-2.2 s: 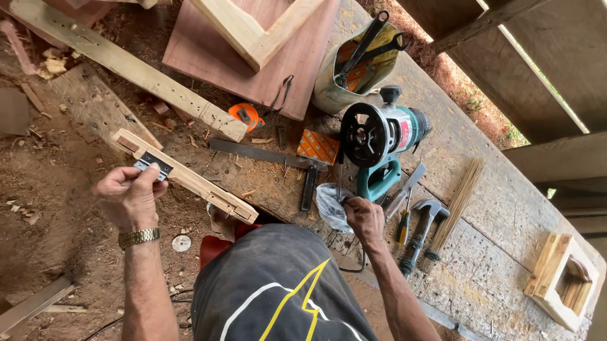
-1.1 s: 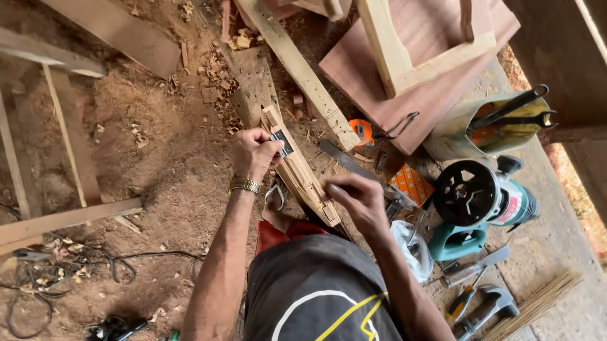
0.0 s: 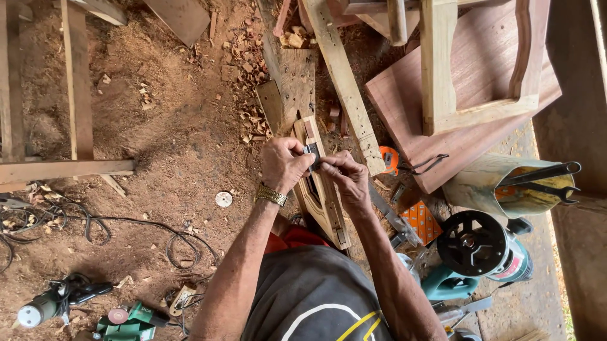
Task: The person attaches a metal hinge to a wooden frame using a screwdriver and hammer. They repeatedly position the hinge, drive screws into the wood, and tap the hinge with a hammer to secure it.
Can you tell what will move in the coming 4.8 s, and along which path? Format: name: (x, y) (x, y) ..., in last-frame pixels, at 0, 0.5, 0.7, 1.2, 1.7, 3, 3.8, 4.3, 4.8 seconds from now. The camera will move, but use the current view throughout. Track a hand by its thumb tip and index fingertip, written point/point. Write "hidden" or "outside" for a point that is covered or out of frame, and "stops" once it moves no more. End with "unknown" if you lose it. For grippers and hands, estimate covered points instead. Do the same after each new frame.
metal hinge: (312, 155) (312, 154) (312, 154) (312, 153) (313, 153) (311, 154) (290, 147) (315, 153) (314, 148)
wooden frame with hinge recesses: (322, 189) (320, 192) (321, 191) (323, 191) (323, 191) (329, 189) (305, 172) (329, 187) (327, 181)
claw hammer: (465, 335) (465, 335) (465, 335) (465, 335) (465, 335) (465, 335) outside (448, 314) (435, 255)
left hand: (309, 150)/(304, 155) (308, 151)/(303, 157) (309, 152)/(304, 157) (310, 155)/(301, 160) (309, 151)/(304, 158) (312, 153)/(306, 155) (289, 144)/(286, 142) (315, 148)/(307, 153) (312, 147)/(302, 154)
right hand: (323, 169)/(322, 161) (323, 169)/(321, 161) (322, 169)/(320, 162) (323, 173)/(321, 166) (321, 169)/(320, 161) (324, 174)/(329, 161) (435, 337)/outside unknown

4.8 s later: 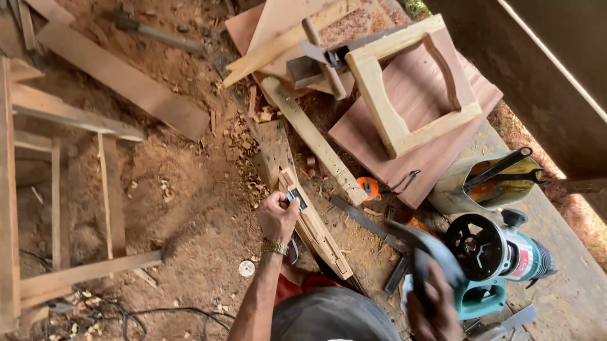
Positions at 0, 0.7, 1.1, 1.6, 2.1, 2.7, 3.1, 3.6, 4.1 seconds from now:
claw hammer: (429, 270) (312, 218) (308, 221) (312, 211) (322, 214) (321, 225) (319, 221) (332, 222) outside
left hand: (294, 198)/(288, 207) (289, 202)/(287, 209) (289, 201)/(289, 207) (288, 202)/(289, 208) (288, 201)/(283, 211) (290, 195)/(287, 203) (291, 194)/(288, 203) (291, 190)/(287, 200) (297, 195)/(292, 195)
right hand: (391, 322)/(399, 299) (325, 235)/(321, 205) (321, 237)/(316, 207) (326, 232)/(319, 199) (333, 241)/(328, 207) (331, 246)/(329, 221) (335, 251)/(329, 221) (339, 249)/(336, 220) outside

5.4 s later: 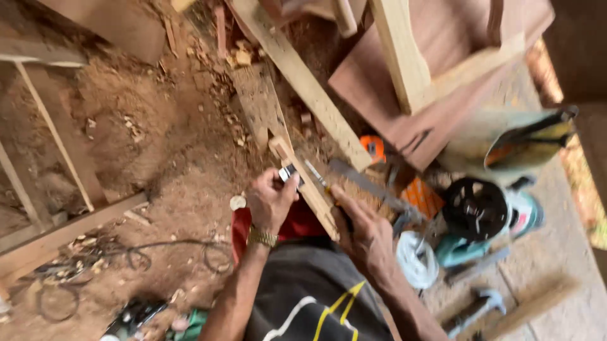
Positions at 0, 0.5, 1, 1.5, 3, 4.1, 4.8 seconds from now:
yellow and black screwdriver: (331, 193) (304, 188) (288, 183) (307, 189) (272, 175) (258, 162) (259, 165)
right hand: (338, 215)/(339, 190) (324, 214)/(319, 190) (320, 215)/(315, 190) (331, 211)/(321, 190) (319, 191)/(296, 174) (318, 174)/(312, 173) (328, 184)/(302, 163)

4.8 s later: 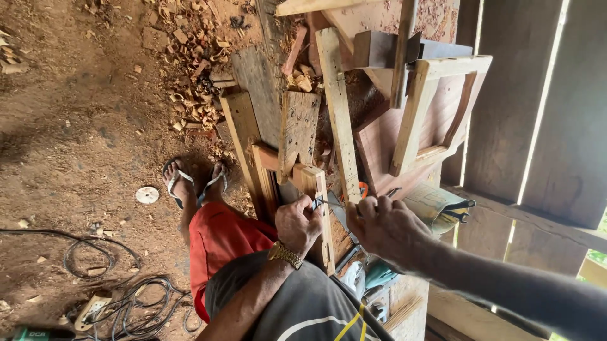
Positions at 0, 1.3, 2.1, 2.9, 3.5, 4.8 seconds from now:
right hand: (372, 228)/(354, 204) (368, 234)/(366, 214) (357, 230)/(365, 210) (360, 223)/(356, 218) (352, 236)/(355, 217) (358, 214)/(354, 209)

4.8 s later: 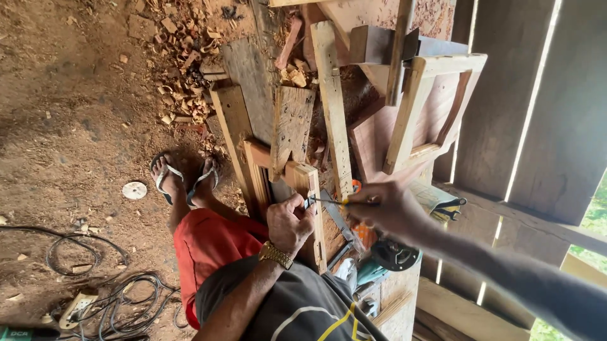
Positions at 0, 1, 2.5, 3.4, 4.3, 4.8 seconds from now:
yellow and black screwdriver: (348, 202) (348, 218) (344, 211) (353, 221) (343, 213) (338, 210)
left hand: (311, 205)/(299, 215) (314, 203)/(302, 211) (312, 203)/(302, 213) (312, 203)/(301, 210) (303, 193)/(290, 202) (308, 206)/(295, 213)
right hand: (351, 214)/(348, 208) (352, 230)/(354, 220) (346, 221)/(343, 212) (353, 230)/(346, 220) (314, 232)/(327, 227) (309, 233)/(321, 225)

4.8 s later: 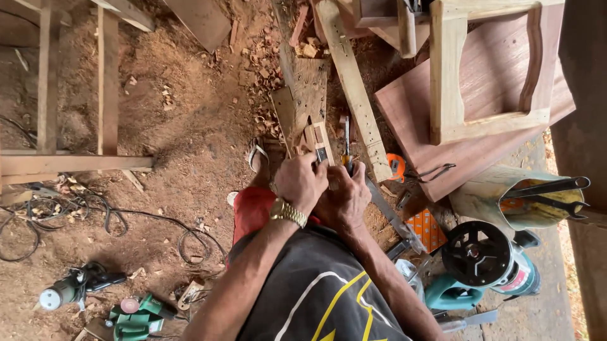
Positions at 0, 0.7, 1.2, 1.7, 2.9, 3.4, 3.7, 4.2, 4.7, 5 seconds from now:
metal hinge: (321, 155) (322, 157) (319, 158) (320, 158) hidden hidden hidden (333, 160) stops
wooden frame with hinge recesses: (322, 175) (324, 167) (326, 176) (331, 179) (347, 188) (348, 182) (347, 183) stops
yellow and black screwdriver: (348, 157) (343, 162) (364, 170) (356, 158) (347, 167) (345, 168) (345, 169) (350, 174) (345, 171) (345, 171)
left hand: (326, 163)/(314, 172) (320, 162)/(316, 158) (321, 159)/(311, 160) (316, 164)/(312, 164) (324, 160)/(330, 157) (315, 156)/(333, 158) stops
right hand: (317, 180)/(329, 173) (314, 182)/(325, 164) (334, 180)/(340, 171) (333, 176)/(337, 166) (326, 177)/(335, 167) (330, 171)/(340, 163) (327, 173)/(337, 165) (326, 172)/(338, 168) stops

